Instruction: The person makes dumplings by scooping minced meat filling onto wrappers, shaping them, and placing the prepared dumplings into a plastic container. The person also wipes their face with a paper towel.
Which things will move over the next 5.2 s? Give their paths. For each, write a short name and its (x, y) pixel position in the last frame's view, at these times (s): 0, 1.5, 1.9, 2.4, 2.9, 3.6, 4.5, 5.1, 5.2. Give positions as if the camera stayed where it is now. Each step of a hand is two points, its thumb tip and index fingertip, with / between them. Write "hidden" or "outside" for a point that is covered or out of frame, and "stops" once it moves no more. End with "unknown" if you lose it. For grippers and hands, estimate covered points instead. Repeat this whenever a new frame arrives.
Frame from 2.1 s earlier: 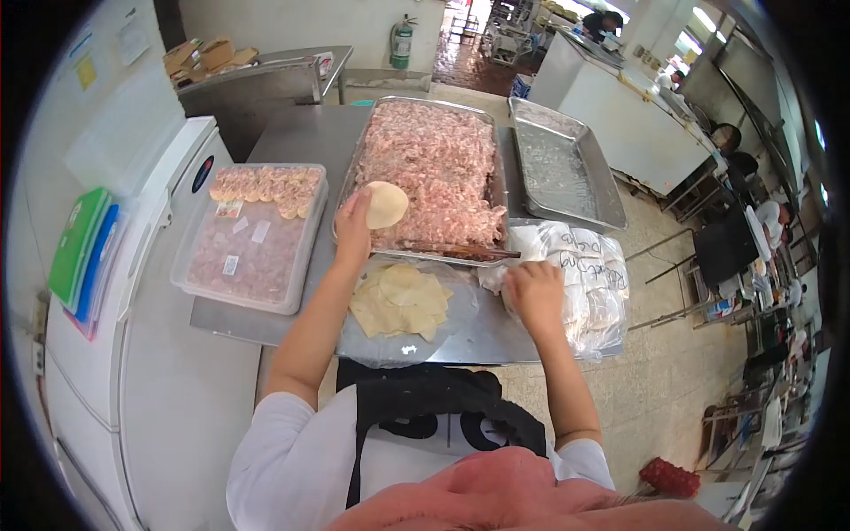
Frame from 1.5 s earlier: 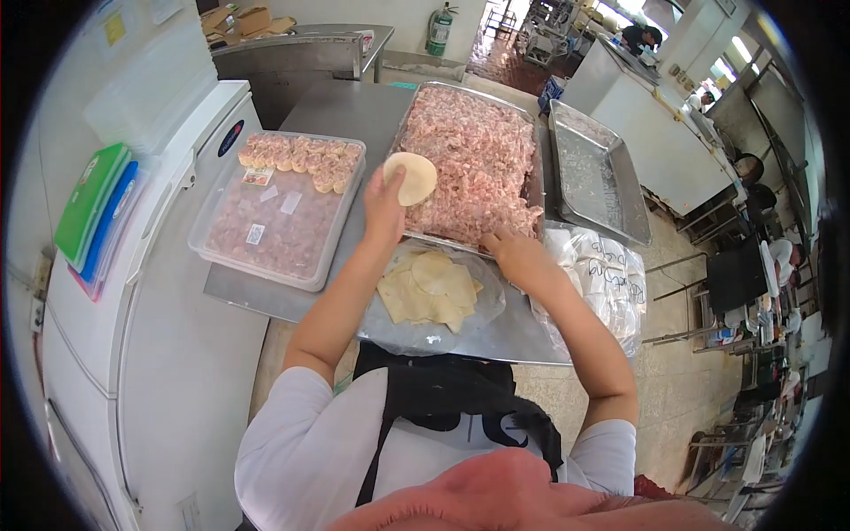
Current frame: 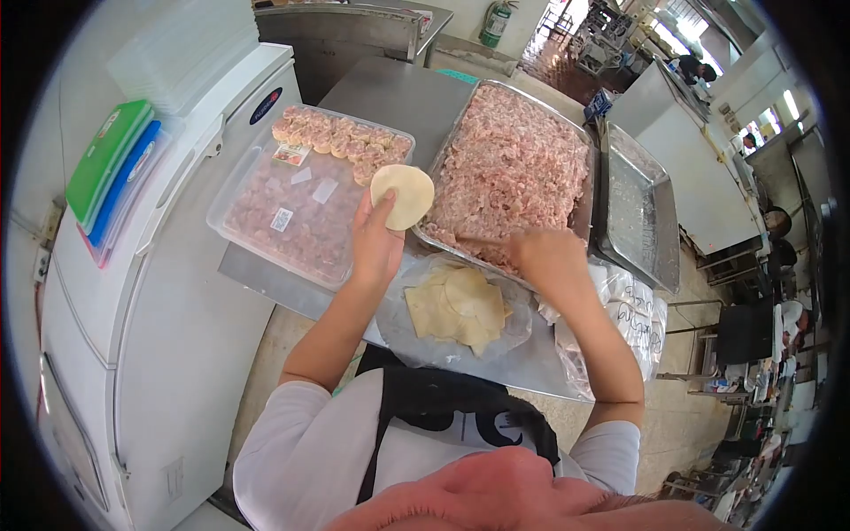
wooden-handled filling spatula: (502, 242) (559, 248) (527, 272) (571, 262) (545, 250) (550, 255) (564, 239) stops
round dumpling wrapper: (401, 196) (494, 198) (486, 193) (516, 226) (502, 226) (505, 220) (501, 220) (320, 160) (325, 160)
left hand: (391, 187)/(389, 168) (472, 153)/(495, 163) (490, 207)/(488, 147) (527, 255)/(517, 216) (518, 238)/(502, 212) (519, 239)/(513, 223) (510, 247)/(508, 221) (328, 160)/(320, 130) (334, 166)/(327, 140)
right hand: (516, 248)/(516, 248) (586, 274)/(588, 265) (556, 282)/(563, 289) (593, 283)/(592, 269) (568, 273)/(570, 257) (569, 277)/(572, 261) (584, 275)/(588, 255) (569, 263)/(557, 254) (569, 264)/(558, 257)

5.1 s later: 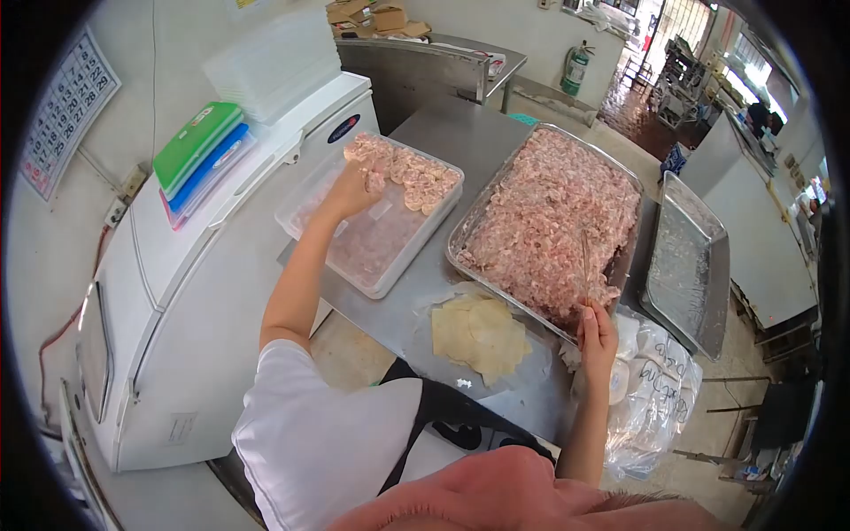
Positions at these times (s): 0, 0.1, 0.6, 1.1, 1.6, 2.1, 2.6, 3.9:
wooden-handled filling spatula: (586, 276) (589, 276) (597, 273) (606, 282) (620, 322) (571, 325) (582, 281) (539, 273)
round dumpling wrapper: (375, 181) (381, 182) (403, 190) stops
round dumpling wrapper: hidden hidden (490, 321) (494, 330) (499, 339) (497, 327) (525, 281) (513, 235)
left hand: (382, 182)/(378, 156) (388, 189)/(385, 165) (403, 192)/(404, 161) (497, 348)/(514, 333) (514, 349)/(510, 341) (501, 317)/(511, 311) (517, 262)/(533, 254) (476, 194)/(514, 196)
right hand: (589, 306)/(580, 296) (588, 307)/(580, 298) (593, 306)/(587, 300) (629, 299)/(632, 300) (620, 330)/(634, 338) (579, 329)/(593, 338) (592, 305)/(588, 303) (553, 289)/(554, 279)

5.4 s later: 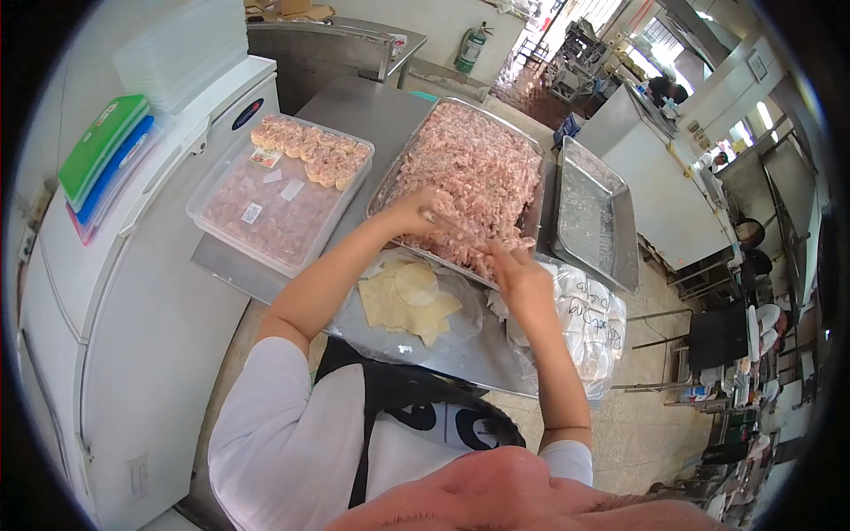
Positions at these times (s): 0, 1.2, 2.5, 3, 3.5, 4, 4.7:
wooden-handled filling spatula: (467, 236) (487, 233) (480, 234) (516, 283) (498, 279) (481, 268) (480, 266)
round dumpling wrapper: (436, 210) (401, 172) (303, 165) stops
round dumpling wrapper: (416, 283) (416, 283) (416, 283) (416, 283) (417, 283) (412, 272) (440, 282)
left hand: (441, 228)/(450, 198) (418, 200)/(414, 168) (426, 232)/(440, 213) (434, 294)/(433, 285) (428, 271)/(425, 269) (418, 255)/(412, 250) (438, 265)/(436, 269)
right hand: (493, 259)/(494, 242) (496, 247)/(488, 238) (504, 255)/(505, 241) (533, 290)/(535, 292) (508, 284)/(518, 289) (493, 273)/(501, 272) (495, 273)/(498, 281)

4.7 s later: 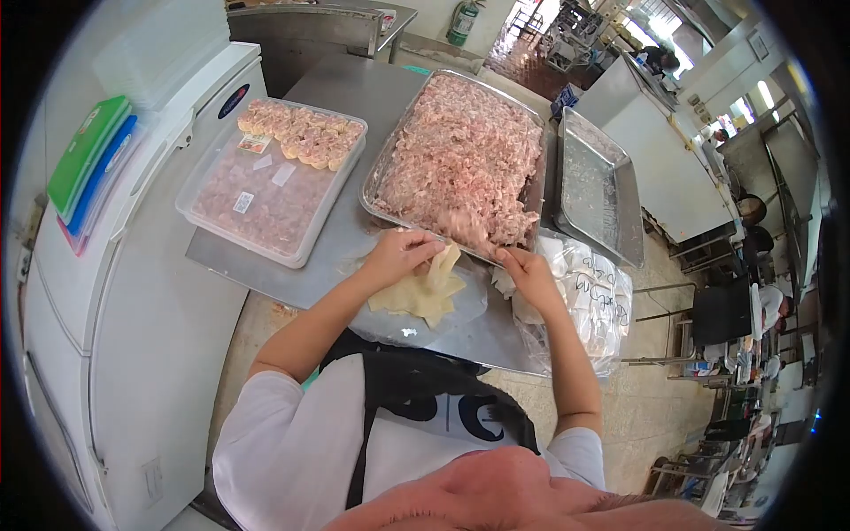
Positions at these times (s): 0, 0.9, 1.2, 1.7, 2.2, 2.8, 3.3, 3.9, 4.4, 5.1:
wooden-handled filling spatula: (483, 244) (465, 223) (464, 191) (474, 201) (485, 214) (493, 213) (489, 207) (484, 224) (503, 210) (511, 191)
round dumpling wrapper: (442, 263) (377, 201) (439, 176) (433, 175) (435, 188) (444, 186) (438, 182) (448, 192) (379, 152) (270, 143)
left hand: (440, 245)/(437, 249) (366, 184)/(378, 176) (407, 142)/(443, 140) (390, 129)/(429, 139) (454, 208)/(464, 164) (458, 211)/(451, 173) (445, 209)/(443, 174) (465, 218)/(468, 187) (390, 183)/(385, 148) (279, 150)/(259, 105)
right hand: (499, 251)/(502, 259) (483, 231)/(488, 235) (483, 208)/(481, 200) (503, 221)/(501, 204) (515, 235)/(507, 223) (519, 231)/(518, 220) (516, 223)/(515, 212) (506, 242)/(503, 226) (512, 227)/(506, 220) (517, 218)/(504, 216)

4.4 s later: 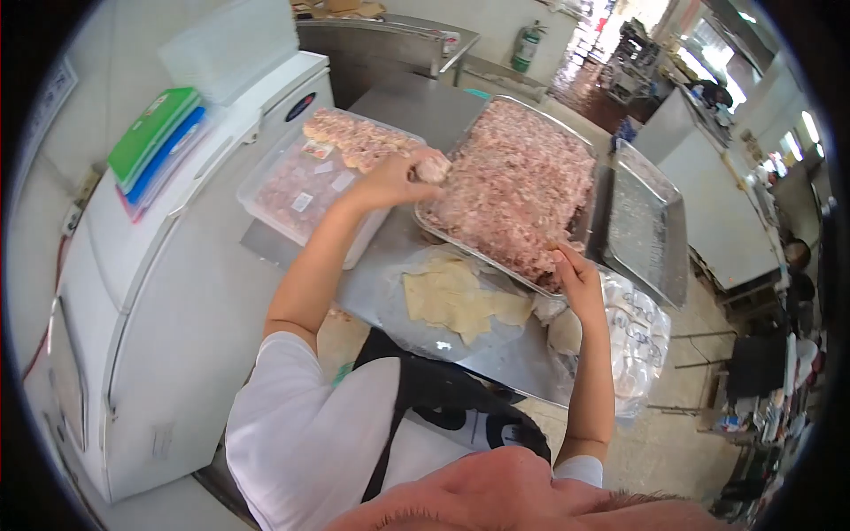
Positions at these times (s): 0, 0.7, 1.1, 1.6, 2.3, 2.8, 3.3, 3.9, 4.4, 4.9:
wooden-handled filling spatula: (547, 236) (556, 218) (556, 217) (551, 221) (564, 233) (560, 284) (580, 280) (529, 264) (537, 233) (515, 215)
round dumpling wrapper: (432, 169) (333, 150) (329, 140) (332, 145) hidden hidden hidden hidden hidden hidden
round dumpling wrapper: (511, 308) (511, 308) (511, 308) (511, 308) (511, 308) (516, 310) (445, 234) (442, 225) (486, 195) (474, 193)
left hand: (440, 198)/(438, 165) (340, 158)/(324, 114) (334, 148)/(332, 106) (336, 152)/(335, 115) (510, 259)/(532, 258) (511, 310)/(514, 304) (440, 219)/(450, 213) (445, 218)/(451, 211) (460, 157)/(499, 161) (467, 142)/(487, 157)
right hand: (554, 253)/(549, 246) (560, 245)/(548, 242) (559, 247)/(547, 243) (554, 247)/(545, 241) (588, 245)/(594, 239) (582, 292)/(586, 293) (601, 282)/(608, 287) (549, 272)/(550, 285) (556, 253)/(555, 244) (544, 247)/(545, 239)

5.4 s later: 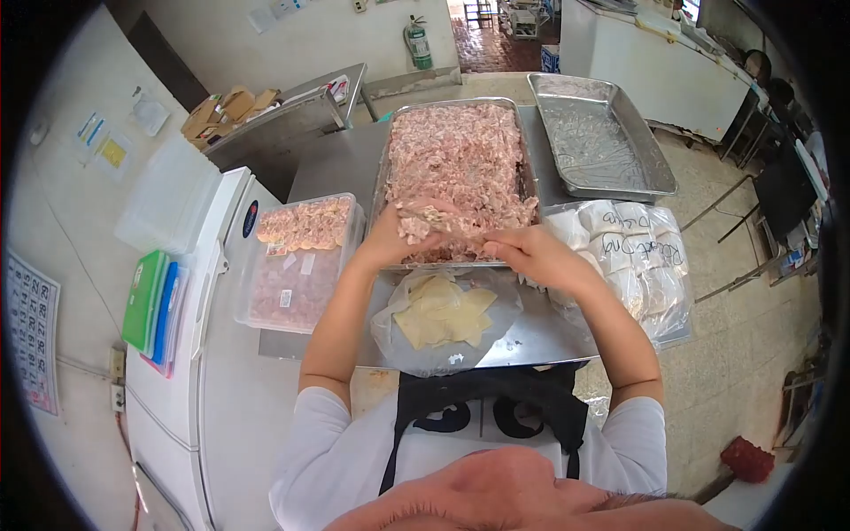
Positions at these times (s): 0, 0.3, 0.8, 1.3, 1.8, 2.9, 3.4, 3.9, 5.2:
wooden-handled filling spatula: (458, 234) (480, 221) (477, 227) (472, 212) (469, 228) (506, 197) (504, 189) (501, 200) (518, 250)
round dumpling wrapper: (417, 224) (422, 222) (405, 219) (423, 210) (420, 220) (271, 232) (270, 238) hidden (267, 242)
left hand: (439, 237)/(444, 192) (449, 238)/(443, 220) (426, 235)/(417, 203) (443, 224)/(435, 210) (442, 236)/(437, 216) (288, 240)/(275, 224) (283, 249)/(254, 222) (320, 230)/(305, 204) (425, 246)/(425, 236)
right hand: (489, 246)/(487, 246) (507, 241)/(504, 224) (509, 237)/(506, 228) (504, 225)/(497, 212) (498, 243)/(492, 236) (515, 214)/(508, 212) (516, 211)/(508, 211) (508, 211)/(502, 209) (525, 250)/(540, 250)

